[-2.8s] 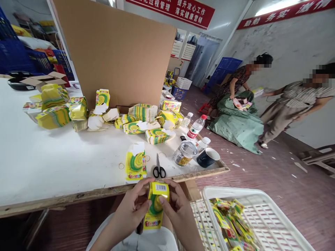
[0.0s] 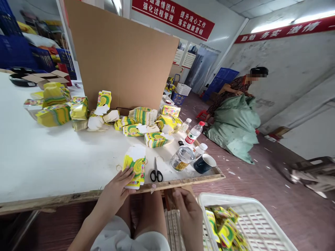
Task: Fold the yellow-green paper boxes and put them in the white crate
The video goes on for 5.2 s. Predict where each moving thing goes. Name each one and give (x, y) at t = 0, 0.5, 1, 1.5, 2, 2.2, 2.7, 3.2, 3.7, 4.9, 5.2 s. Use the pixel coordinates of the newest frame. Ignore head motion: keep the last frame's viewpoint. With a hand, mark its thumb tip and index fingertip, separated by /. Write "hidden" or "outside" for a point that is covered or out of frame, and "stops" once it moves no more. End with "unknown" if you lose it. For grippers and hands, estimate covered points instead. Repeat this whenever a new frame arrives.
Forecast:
yellow-green paper box: (133, 169) (153, 181) (147, 196) (147, 195) (155, 207) (156, 221) (155, 209) (155, 209) (210, 209) hidden hidden
yellow-green paper box: hidden (135, 166) (135, 166) (135, 166) (135, 166) (135, 166) (135, 166) (135, 166) (135, 164) (152, 199) (154, 199)
left hand: (131, 186)/(137, 173) (143, 203)/(156, 194) (142, 198)/(153, 189) (148, 193)/(152, 188) (153, 207)/(154, 185) (156, 217)/(157, 193) (154, 205)/(158, 187) (157, 207)/(159, 185) (148, 192)/(151, 173) (153, 202)/(159, 188) (152, 195)/(150, 179)
right hand: (177, 191)/(174, 192) (162, 188)/(156, 185) (155, 197)/(154, 195) (153, 200)/(151, 201) (163, 202)/(163, 188) (166, 202)/(160, 204) (164, 201)/(162, 187) (160, 199)/(163, 188) (206, 200)/(209, 199) (157, 202)/(156, 196) (158, 200)/(156, 199)

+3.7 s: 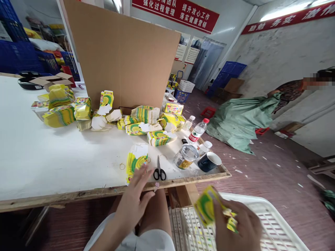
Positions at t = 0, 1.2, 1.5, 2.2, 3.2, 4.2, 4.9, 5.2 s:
yellow-green paper box: (137, 162) (153, 198) (156, 198) (158, 218) (157, 213) outside stops
yellow-green paper box: hidden (137, 165) (137, 165) (137, 165) (137, 165) (171, 195) (157, 200) (164, 197)
left hand: (151, 190)/(154, 172) (155, 200)/(162, 187) (155, 194)/(153, 178) (159, 210)/(162, 186) (160, 207)/(162, 186) (160, 213)/(164, 190) (158, 202)/(163, 193) (160, 200)/(154, 177)
right hand: (210, 199)/(213, 199) (159, 201)/(158, 194) (160, 199)/(159, 198) (177, 198)/(172, 191) (165, 199)/(163, 188) (170, 200)/(168, 190) (162, 207)/(160, 201) (167, 204)/(166, 201)

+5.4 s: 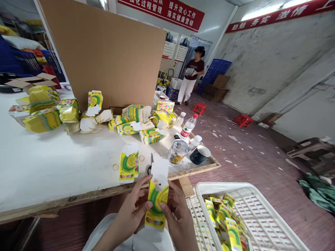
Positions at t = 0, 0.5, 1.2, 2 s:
yellow-green paper box: (157, 199) (161, 214) (158, 204) (166, 213)
left hand: (153, 201)/(152, 177) (160, 217)/(156, 183) (156, 204)/(160, 187) (168, 210)/(169, 187)
right hand: (165, 201)/(168, 181) (174, 197)/(169, 191) (165, 201)/(167, 186) (169, 204)/(168, 190)

